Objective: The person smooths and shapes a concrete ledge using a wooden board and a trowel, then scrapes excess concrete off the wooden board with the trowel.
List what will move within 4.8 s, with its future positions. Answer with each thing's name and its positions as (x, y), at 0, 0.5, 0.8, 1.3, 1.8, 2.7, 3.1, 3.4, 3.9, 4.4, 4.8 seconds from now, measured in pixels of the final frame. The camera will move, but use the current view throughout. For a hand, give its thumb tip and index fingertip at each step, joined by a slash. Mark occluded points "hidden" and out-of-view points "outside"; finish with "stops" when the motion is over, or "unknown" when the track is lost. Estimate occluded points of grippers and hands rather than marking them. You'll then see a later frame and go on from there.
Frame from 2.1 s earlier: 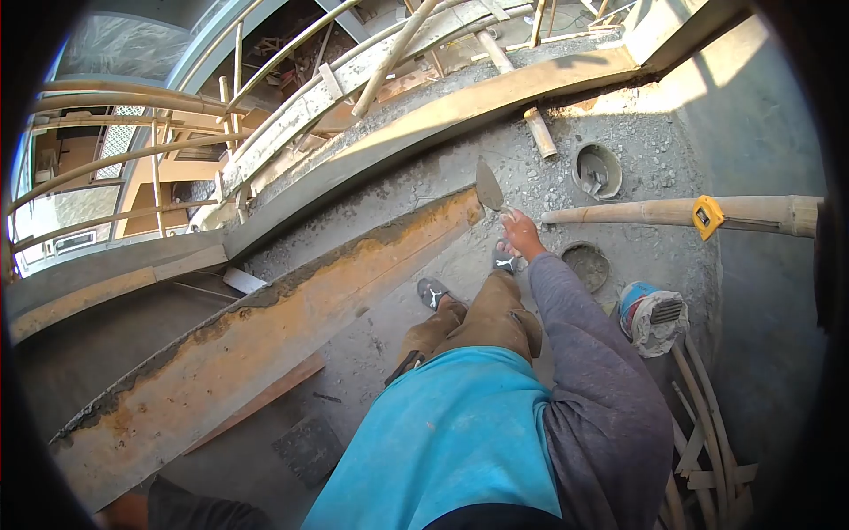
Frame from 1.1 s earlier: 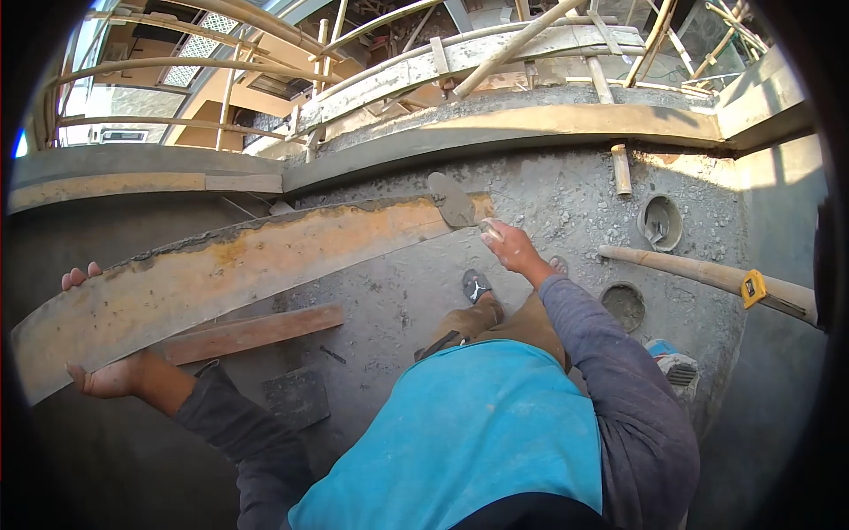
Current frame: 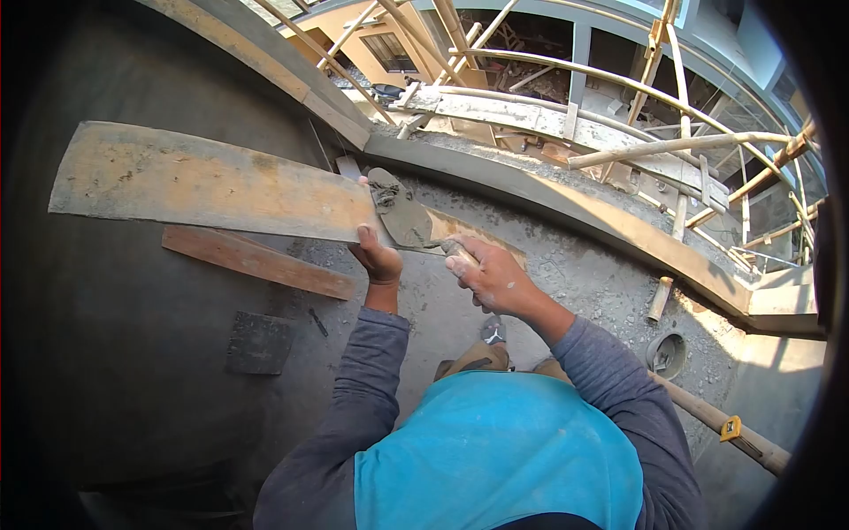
long cement-stained wooden board: (312, 203) (273, 257) (227, 287) (201, 300) (205, 328) (192, 315) (190, 319) (204, 310) (210, 326) (213, 339) (215, 360)
steel trowel with wooden handle: (411, 225) (362, 252) (381, 227) (338, 273) (341, 298) (236, 228) (299, 276) (290, 303) (273, 303) (285, 298) (299, 248)
left hand: (364, 222)/(361, 188) (291, 267)/(292, 257) (233, 295)/(240, 285) (215, 307)/(220, 298) (202, 342)/(213, 327) (181, 331)/(194, 314) (176, 333)/(182, 322) (191, 326)/(197, 311) (193, 345)/(198, 329) (166, 376)/(167, 368) (112, 458)/(108, 441)
right hand: (451, 260)/(456, 243) (392, 281)/(390, 264) (403, 268)/(398, 236) (341, 275)/(347, 251) (383, 332)/(376, 311) (305, 252)/(314, 236) (339, 327)/(341, 314) (318, 326)/(318, 339) (299, 331)/(305, 339) (315, 347)/(315, 324) (323, 292)/(325, 270)

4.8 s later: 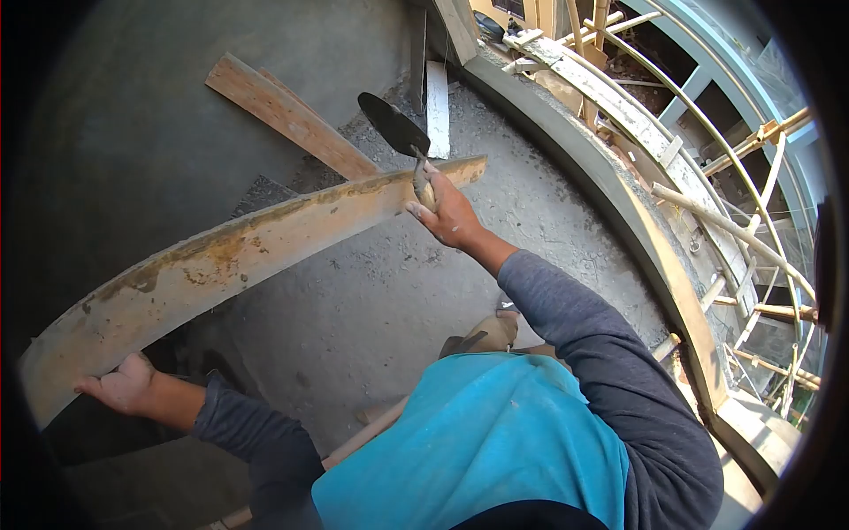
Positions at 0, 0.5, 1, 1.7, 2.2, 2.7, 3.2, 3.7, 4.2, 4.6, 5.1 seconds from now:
long cement-stained wooden board: (252, 249) (286, 315) (289, 329) (290, 328) (301, 311) (300, 320) (301, 351) (291, 358) (263, 395) (253, 407) (245, 411)
steel trowel with wooden handle: (407, 138) (408, 135) (464, 224) (494, 240) (384, 327) (224, 407) (417, 309) (413, 216) (352, 348) (345, 294) (343, 312)
left hand: (69, 372)/(67, 337) (253, 361)/(250, 279) (309, 331)/(296, 289) (291, 345)/(308, 303) (336, 289)/(324, 274) (388, 300)/(396, 264) (271, 365)/(294, 344) (258, 399)/(272, 372) (245, 404)/(247, 383) (229, 425)/(234, 409) (215, 452)/(218, 435)
right hand: (415, 201)/(429, 176) (419, 236)/(437, 196) (509, 275)/(500, 241) (535, 273)/(531, 252) (459, 370)/(437, 338) (333, 439)/(289, 404) (459, 308)/(452, 337) (452, 273)/(448, 232) (423, 380)/(390, 347) (401, 322)/(382, 300) (394, 342)/(378, 317)

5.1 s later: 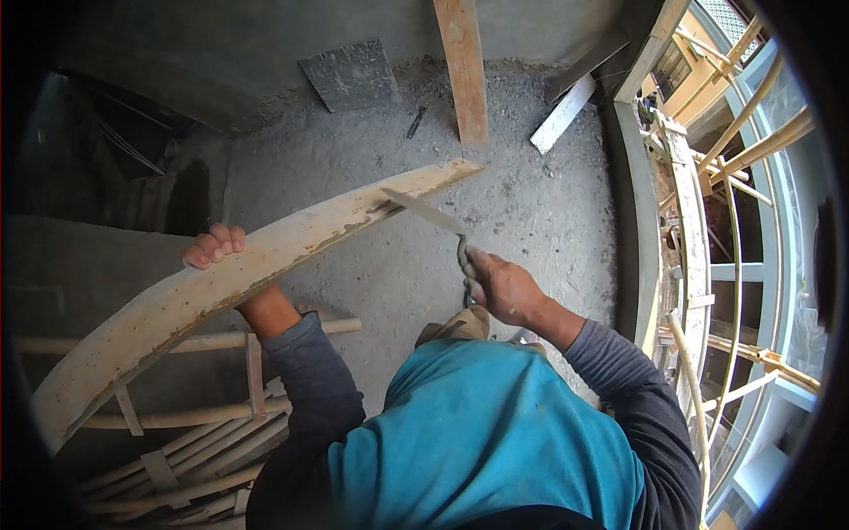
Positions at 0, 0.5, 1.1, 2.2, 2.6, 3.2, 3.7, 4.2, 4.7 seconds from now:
long cement-stained wooden board: (265, 254) (266, 237) (265, 219) (248, 202) (258, 195) (262, 179) (241, 181) (259, 176) (272, 154)
steel trowel with wooden handle: (442, 220) (456, 205) (480, 173) (501, 170) (468, 172) (402, 167) (414, 169) (328, 156) (441, 198)
left hand: (189, 287)/(207, 265) (131, 301)/(148, 287) (116, 300)/(127, 285) (102, 267)/(120, 233) (126, 253)/(145, 216) (179, 224)/(197, 190) (239, 198)/(260, 176) (266, 186)/(283, 168) (261, 146)/(269, 146)
right hand: (473, 282)/(473, 249) (489, 254)/(486, 226) (509, 215)/(506, 191) (507, 216)/(515, 195) (481, 220)/(491, 194) (419, 227)/(428, 196) (423, 234)/(432, 196) (374, 218)/(382, 172) (500, 218)/(489, 192)

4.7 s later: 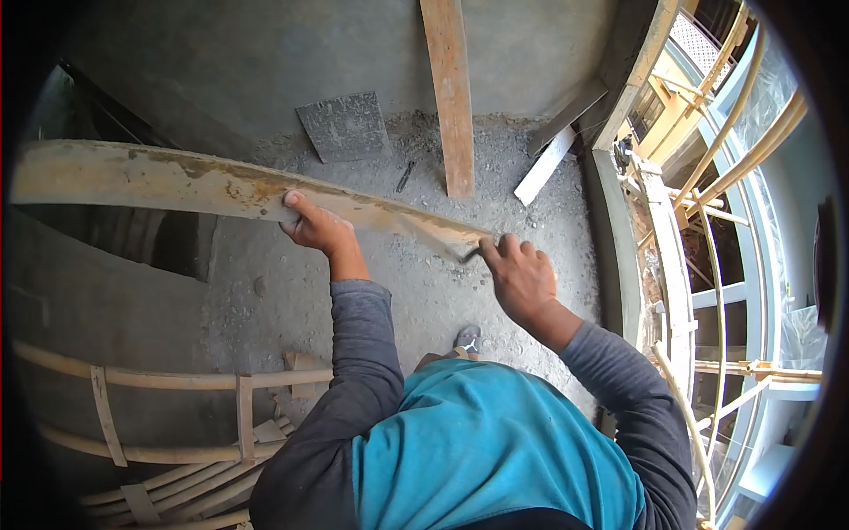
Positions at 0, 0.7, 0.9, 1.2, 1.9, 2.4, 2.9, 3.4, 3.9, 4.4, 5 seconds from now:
long cement-stained wooden board: (292, 199) (277, 218) (288, 226) (299, 230) (346, 217) (362, 190) (384, 133) (337, 111) (338, 105) (360, 93) (363, 92)
steel trowel with wooden handle: (448, 249) (499, 252) (443, 223) (452, 216) (553, 196) (639, 166) (538, 150) (488, 128) (493, 143) (498, 142) (519, 148)
left hand: (286, 190)/(287, 191) (221, 235)/(255, 207) (255, 216)/(282, 207) (254, 226)/(275, 211) (151, 299)/(184, 270) (136, 279)/(145, 253) (189, 116)/(195, 129) (183, 70)/(188, 79) (216, 39)/(218, 53) (247, 14)/(243, 30) (242, 13)/(240, 28)
right hand: (500, 266)/(490, 243) (500, 294)/(503, 291) (465, 276)/(471, 271) (472, 263)/(484, 267) (550, 227)/(550, 232) (604, 173)/(622, 173) (540, 183)/(546, 174) (482, 151)/(489, 149) (487, 166)/(493, 166) (503, 173)/(509, 170) (517, 175)/(525, 174)

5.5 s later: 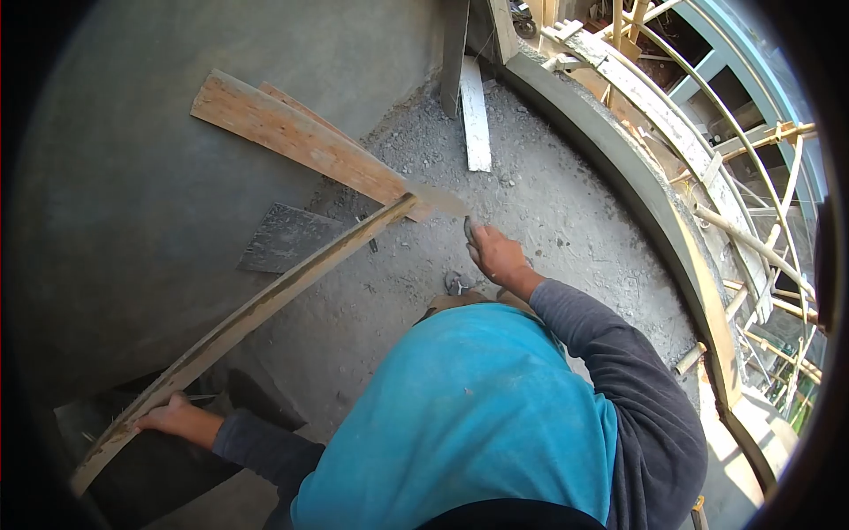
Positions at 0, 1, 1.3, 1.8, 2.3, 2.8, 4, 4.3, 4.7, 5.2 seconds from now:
long cement-stained wooden board: (263, 307) (260, 321) (257, 320) (259, 322) (258, 324) (256, 330) (281, 337) (277, 342) (211, 371) (150, 381)
steel trowel with wooden handle: (451, 205) (470, 216) (431, 219) (453, 213) (434, 222) (439, 219) (510, 167) (504, 155) (523, 159) (583, 183)
left hand: (131, 425)/(133, 396) (127, 445)/(125, 410) (127, 446)/(126, 410) (126, 439)/(128, 408) (118, 439)/(124, 411) (114, 446)/(117, 413) (129, 447)/(139, 420) (133, 440)/(147, 415) (145, 431)/(155, 400) (157, 391)/(167, 363)
right hand: (473, 247)/(474, 224) (477, 255)/(483, 239) (457, 259)/(458, 236) (475, 252)/(478, 237) (460, 263)/(460, 245) (459, 259)/(462, 240) (482, 202)/(491, 195) (486, 205)/(498, 196) (499, 200)/(506, 194) (554, 207)/(559, 203)

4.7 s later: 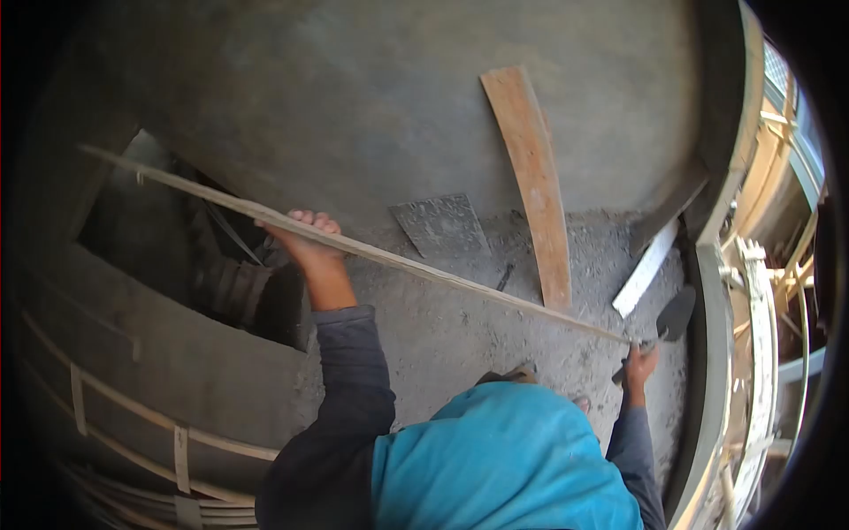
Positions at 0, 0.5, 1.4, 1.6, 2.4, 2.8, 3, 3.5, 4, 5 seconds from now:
long cement-stained wooden board: (365, 252) (301, 203) (382, 174) (388, 172) (437, 187) (459, 145) (458, 138) (447, 138) (451, 136) (456, 134)
steel trowel with wooden handle: (670, 325) (684, 377) (624, 461) (614, 453) outside (514, 517) (519, 502) (512, 512) (495, 504) (513, 490)
left hand: (253, 224)/(296, 218) (298, 215)/(334, 209) (391, 185)/(386, 186) (407, 191)/(397, 189) (461, 210)/(438, 199) (472, 167)/(458, 161) (467, 159)/(456, 153) (458, 155)/(448, 150) (458, 151)/(451, 149) (467, 159)/(460, 148)
right hand: (634, 339)/(641, 339) (653, 377)/(658, 378) (598, 451)/(601, 458) (587, 438)/(590, 445) (533, 527)/outside (517, 489)/(512, 495) (515, 477)/(509, 483) (507, 484)/(503, 493) (503, 474)/(500, 482) (502, 463)/(500, 471)

